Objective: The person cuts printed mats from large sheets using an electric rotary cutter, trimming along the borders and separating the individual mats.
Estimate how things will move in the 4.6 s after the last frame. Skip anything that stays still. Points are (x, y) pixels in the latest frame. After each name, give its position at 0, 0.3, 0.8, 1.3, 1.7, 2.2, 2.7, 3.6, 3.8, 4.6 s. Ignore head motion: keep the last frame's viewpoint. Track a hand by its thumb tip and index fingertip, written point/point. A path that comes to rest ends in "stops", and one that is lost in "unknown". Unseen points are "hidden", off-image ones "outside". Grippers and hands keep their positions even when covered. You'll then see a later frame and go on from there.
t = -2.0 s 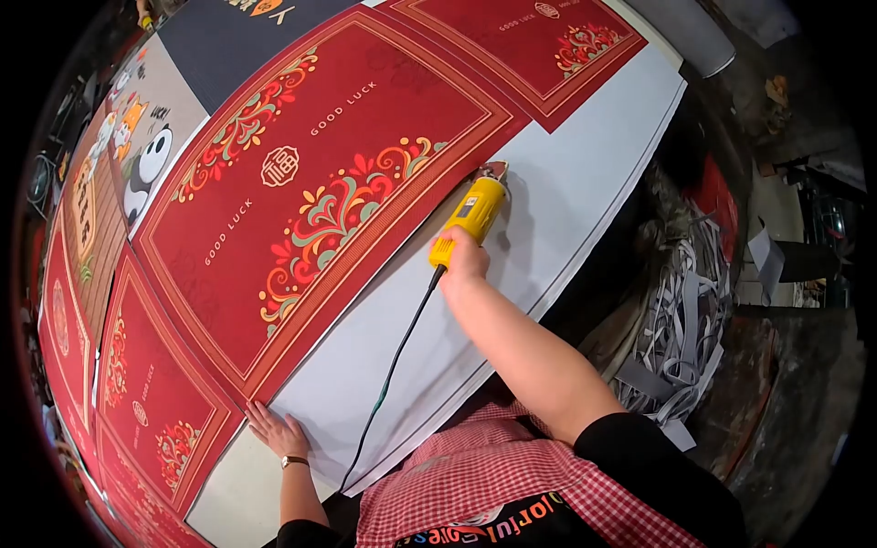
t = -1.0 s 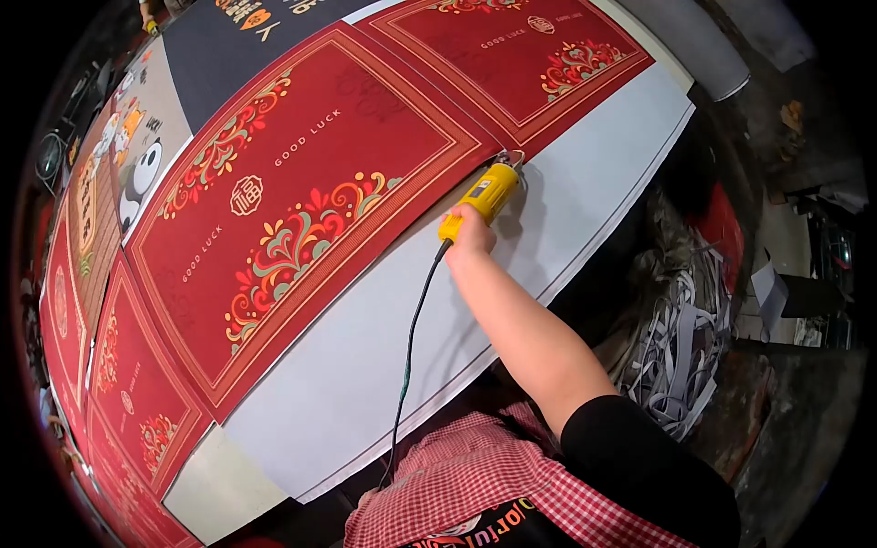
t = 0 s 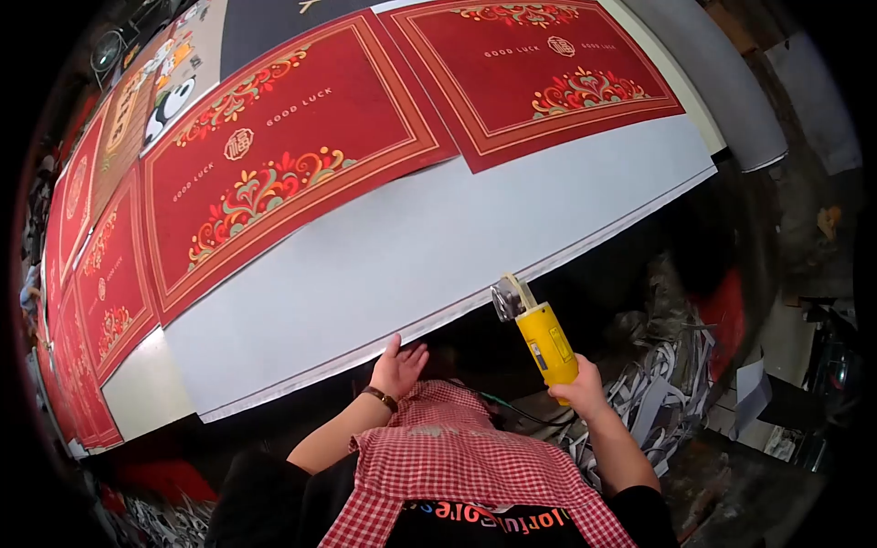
yellow electric rotary cutter: (543, 337) (552, 336) (529, 270) (508, 213) (494, 179) (467, 129) (441, 88) (402, 35) (397, 29) (393, 20)
left hand: (394, 335)/(407, 340) (400, 332)/(410, 331) (413, 342)/(423, 346) (355, 203)/(346, 185) (348, 171)/(319, 163) stops
right hand: (548, 389)/(552, 363) (556, 380)/(565, 357) (532, 317)/(539, 297) (512, 255)/(519, 242) (496, 217)/(504, 205) (470, 163)/(476, 155) (443, 116)/(447, 108) (399, 57)/(403, 53) (394, 50)/(400, 48) (395, 34)/(390, 38)

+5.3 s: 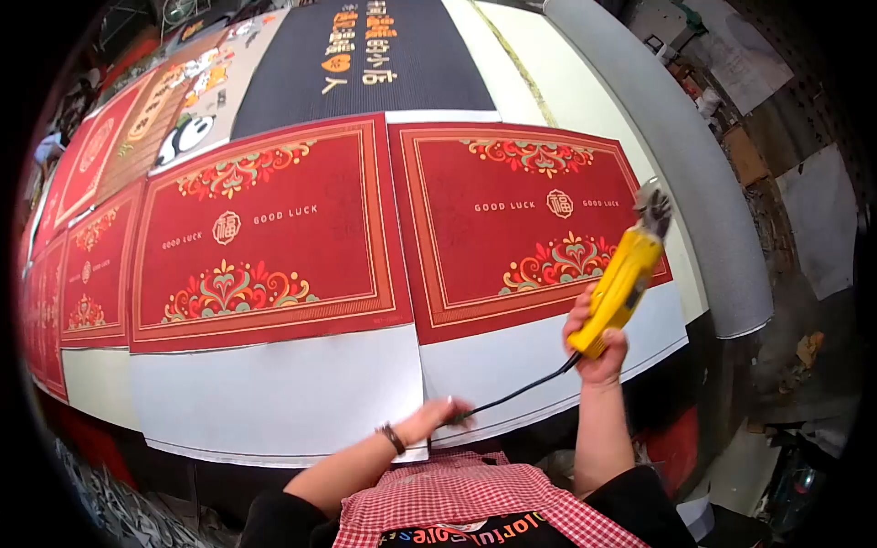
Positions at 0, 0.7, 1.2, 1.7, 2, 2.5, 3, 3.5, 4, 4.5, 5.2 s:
yellow electric rotary cutter: (628, 274) (651, 91) (561, 95) (533, 108) (527, 103) (495, 100) (461, 98) (417, 97) (367, 101) (311, 109) (243, 126)
left hand: (449, 399)/(468, 406) (334, 546)/(337, 546) (490, 220)/(477, 185) (426, 224)/(398, 201) (425, 226)/(399, 201) (426, 224)/(399, 200) (429, 219)/(398, 200) (431, 217)/(398, 202) (437, 218)/(404, 207) (380, 216)/(374, 202) (241, 216)/(234, 197)
right hand: (608, 335)/(595, 285) (654, 133)/(628, 105) (585, 116)/(579, 107) (560, 118)/(550, 108) (555, 112)/(543, 101) unknown

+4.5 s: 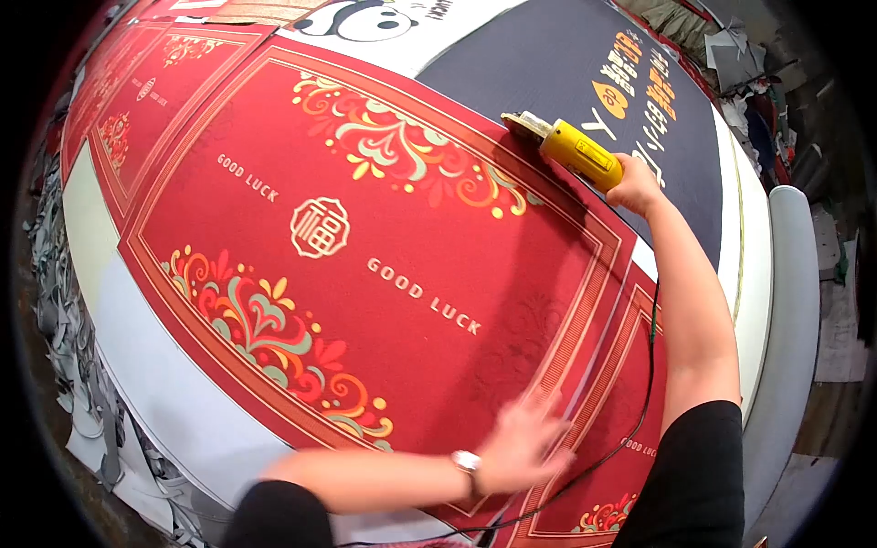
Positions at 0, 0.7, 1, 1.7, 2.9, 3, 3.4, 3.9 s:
yellow electric rotary cutter: (573, 149) (458, 75) (414, 57) (326, 32) (481, 76) (481, 75) (478, 65) (476, 58)
left hand: (564, 462)/(569, 418) (361, 239)/(370, 193) (348, 212)/(362, 186) (322, 176)/(323, 161) stops
right hand: (609, 197)/(605, 162) (495, 108)/(494, 85) (447, 82)/(449, 62) (345, 52)/(352, 39) (507, 103)/(514, 87) (507, 99)/(511, 83) (511, 84)/(511, 67) (513, 72)/(510, 55)

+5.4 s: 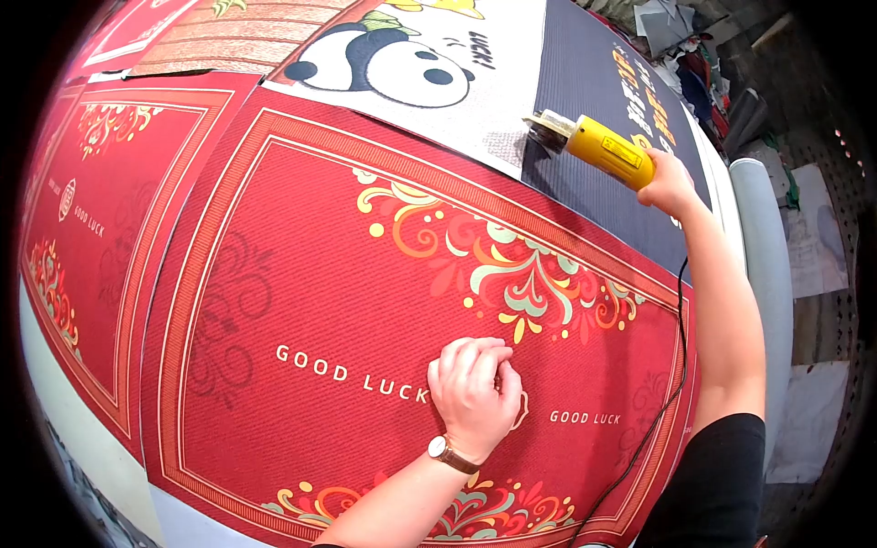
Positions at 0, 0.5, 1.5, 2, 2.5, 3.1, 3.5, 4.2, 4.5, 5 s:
yellow electric rotary cutter: (599, 148) (602, 172) (582, 170) (537, 144) (479, 117) (382, 82) (337, 79) (584, 319) (582, 341) (583, 331)
right hand: (644, 197)/(638, 160) (644, 221)/(632, 183) (632, 214)/(615, 173) (589, 191)/(576, 153) (537, 161)/(524, 126) (440, 125)/(434, 101) (386, 120)/(388, 101) (585, 390)/(563, 352) (573, 406)/(565, 371) (575, 374)/(561, 359)

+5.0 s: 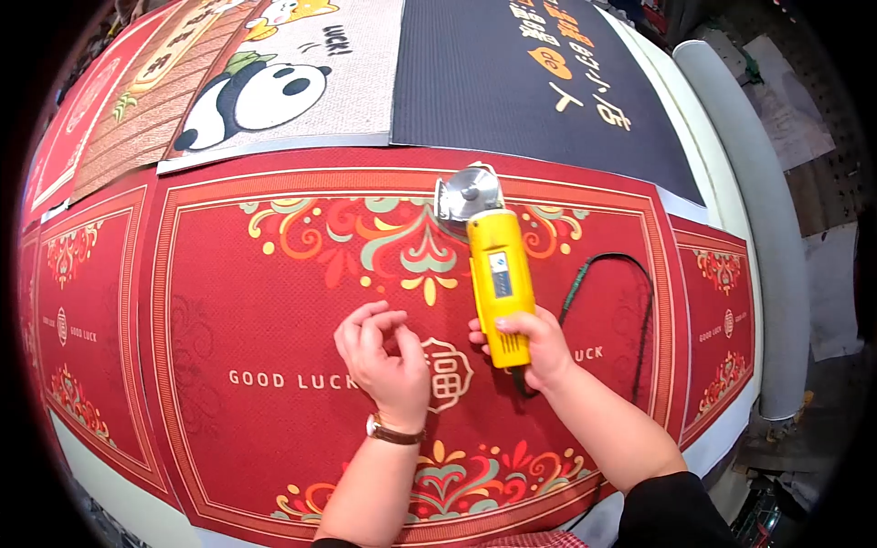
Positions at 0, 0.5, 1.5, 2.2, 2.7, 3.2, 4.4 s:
yellow electric rotary cutter: (496, 271) (556, 386) outside (741, 505) (754, 476) (733, 501) (673, 530)
white offcut strip: (213, 544) (213, 544) outside outside outside outside outside
red Good Luck mat: (434, 375) (434, 375) (434, 375) (551, 450) (649, 517) (631, 535) (515, 469)
left hand: (395, 328)/(397, 321) (407, 320)/(409, 311) (608, 543)/(596, 538) outside outside outside outside
right hand: (499, 321)/(486, 308) (567, 433)/(530, 417) outside (732, 526)/(728, 514) (750, 495)/(747, 483) (737, 507)/(733, 500) (691, 523)/(684, 517)

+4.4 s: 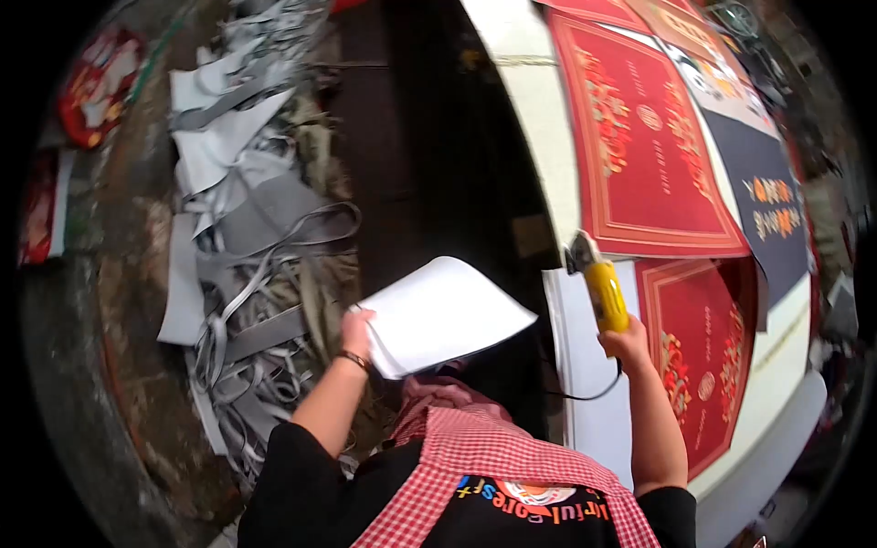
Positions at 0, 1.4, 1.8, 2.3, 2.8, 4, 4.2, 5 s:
yellow electric rotary cutter: (603, 290) outside (627, 547) (628, 544) (634, 534) (645, 464) (647, 448) (652, 362)
left hand: (370, 312)/(370, 310) (549, 496)/(546, 482) (534, 484)/(532, 475) (516, 489)/(514, 482) (500, 486)/(498, 478) (500, 462)/(503, 441) (543, 413)/(550, 390) (591, 372)/(583, 316)
right hand: (601, 337)/(605, 322) outside outside outside outside/(640, 541) (637, 493)/(652, 474) (640, 477)/(654, 458) (646, 397)/(657, 376)

